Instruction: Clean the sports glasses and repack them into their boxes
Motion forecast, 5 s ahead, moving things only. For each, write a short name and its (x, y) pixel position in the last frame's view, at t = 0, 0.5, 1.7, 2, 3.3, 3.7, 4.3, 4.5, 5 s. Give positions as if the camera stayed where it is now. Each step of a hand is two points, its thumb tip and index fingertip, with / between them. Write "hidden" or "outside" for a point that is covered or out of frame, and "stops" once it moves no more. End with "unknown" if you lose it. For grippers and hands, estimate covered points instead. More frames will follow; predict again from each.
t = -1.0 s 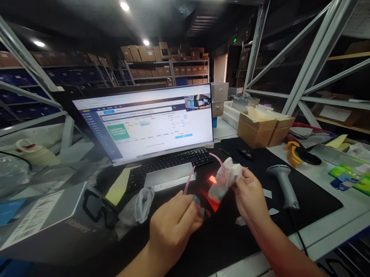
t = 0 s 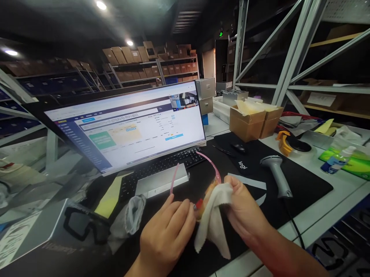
pink-framed sports glasses: (203, 199) (200, 198) (160, 188) (165, 195) (94, 179) (95, 179) (116, 178) (112, 178) (132, 178)
white cleaning tissue: (215, 217) (220, 205) (236, 167) stops
white protective strip: (261, 200) (261, 200) (266, 219) (265, 212) (167, 183) (171, 183) (170, 195) (169, 199) (144, 214)
left hand: (190, 214)/(194, 213) (188, 210)/(189, 209) (153, 198)/(153, 192) (154, 199)/(156, 194) (58, 187)/(84, 186) (62, 187)/(86, 188) (82, 183)/(102, 185) (78, 184)/(97, 185) (112, 182)/(123, 185)
right hand: (212, 199)/(232, 196) (214, 191)/(229, 187) (258, 208)/(263, 207) (261, 207)/(260, 196) (171, 173)/(182, 184) (176, 172)/(187, 185) (175, 185)/(179, 195) (174, 195)/(176, 196) (161, 204)/(156, 205)

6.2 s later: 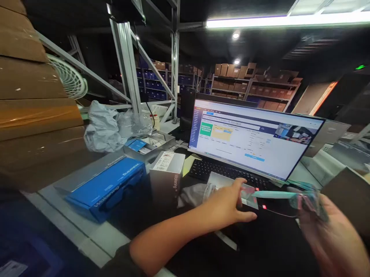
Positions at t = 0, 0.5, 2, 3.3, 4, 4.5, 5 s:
pink-framed sports glasses: (280, 202) (259, 180) (228, 212) hidden hidden hidden hidden
white protective strip: (276, 195) (252, 190) hidden hidden hidden hidden hidden
gray drawstring pouch: (195, 195) (195, 195) (206, 202) (226, 216) (228, 221) (224, 223) (222, 217)
left hand: (257, 219)/(249, 184) (244, 176)/(251, 187) (199, 203)/(201, 213) (223, 221)/(224, 228) (221, 234)/(221, 230) (217, 263)/(217, 270) (203, 239)/(200, 267)
right hand: (296, 201)/(299, 197) (278, 206)/(276, 204) (246, 222)/(241, 225) (237, 219)/(235, 225) (236, 221)/(232, 222) (248, 235)/(248, 235) (273, 191)/(268, 187)

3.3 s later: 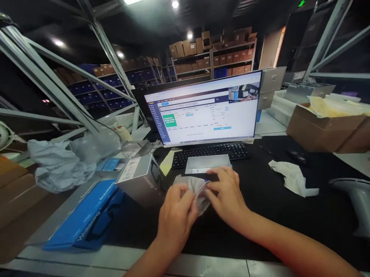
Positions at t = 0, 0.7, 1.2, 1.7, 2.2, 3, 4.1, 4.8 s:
gray drawstring pouch: (194, 192) (196, 196) (194, 199) (195, 194) (191, 195) (210, 157) (197, 212) hidden
black zippered glasses case: (209, 215) (209, 215) (209, 215) (209, 215) (209, 215) (209, 215) (202, 224) (191, 217)
left hand: (191, 198)/(194, 203) (187, 210)/(189, 206) (196, 231)/(201, 235) (184, 219)/(190, 239) (171, 204)/(176, 215) (192, 220)/(196, 210) (191, 236)/(182, 215) (176, 238)/(169, 209)
right hand: (207, 190)/(206, 195) (209, 191)/(206, 194) (214, 198)/(215, 198) (230, 153)/(230, 151) (216, 163)/(221, 150) (203, 156)/(209, 138) (216, 228)/(206, 207) (211, 228)/(188, 193)

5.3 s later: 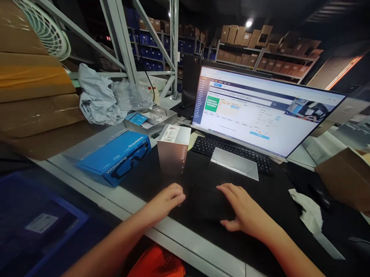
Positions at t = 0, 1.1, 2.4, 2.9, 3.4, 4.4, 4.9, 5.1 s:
black zippered glasses case: (208, 204) (211, 207) (231, 211) (271, 204) (287, 213) (233, 186) (238, 188) (257, 181)
silver inner box tray: (235, 164) (235, 164) (235, 164) (232, 162) (223, 190) (233, 189) (234, 195) (246, 187)
silver box sleeve with glasses print: (174, 148) (174, 148) (174, 148) (174, 148) (174, 148) (174, 148) (173, 146) (181, 150)
left hand: (185, 195)/(177, 207) (210, 207)/(216, 192) (209, 215)/(239, 190) (218, 171)/(218, 168) (211, 199)/(216, 204) (191, 161)/(179, 148) (158, 136)/(148, 137) (165, 141)/(163, 145)
right hand: (225, 220)/(217, 189) (227, 202)/(221, 202) (256, 215)/(253, 184) (313, 216)/(320, 190) (332, 211)/(335, 194) (254, 196)/(259, 171) (248, 208)/(259, 179) (255, 202)/(272, 180)

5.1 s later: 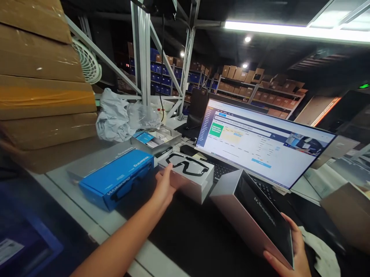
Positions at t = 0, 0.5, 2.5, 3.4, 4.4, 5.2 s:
black zippered glasses case: (265, 215) (253, 226) hidden hidden hidden hidden
silver inner box tray: (253, 222) (248, 233) hidden hidden hidden hidden
silver box sleeve with glasses print: (187, 174) (198, 189) (212, 219) (207, 187) (185, 161) (183, 160)
left hand: (172, 164)/(169, 167) (184, 177)/(176, 176) (232, 244)/(237, 235) (196, 189)/(211, 191) (191, 217)/(176, 189) (115, 193)/(65, 183)
right hand: (266, 242)/(281, 215) (267, 259)/(271, 218) outside/(241, 217) (213, 208)/(223, 182) (169, 163)/(190, 161) (186, 223)/(184, 212)

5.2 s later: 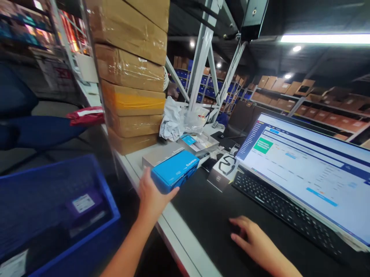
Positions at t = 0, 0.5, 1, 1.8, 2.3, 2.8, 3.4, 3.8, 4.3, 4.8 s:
blue glasses box: (175, 170) (194, 199) (248, 233) (266, 269) (271, 265) outside (262, 260) (261, 258) (259, 252) (288, 275)
black zippered glasses case: hidden hidden hidden hidden hidden hidden outside (259, 275) (305, 247) outside
left hand: (175, 184)/(149, 166) (203, 234)/(208, 233) (239, 256)/(229, 206) (294, 250)/(256, 196) (259, 273)/(244, 214) unknown
right hand: (233, 233)/(227, 221) (263, 244)/(240, 219) (290, 249)/(255, 226) outside/(300, 220) (337, 244)/(326, 252) (303, 194)/(312, 206) (268, 258)/(259, 243) outside/(246, 244) outside/(350, 267) outside

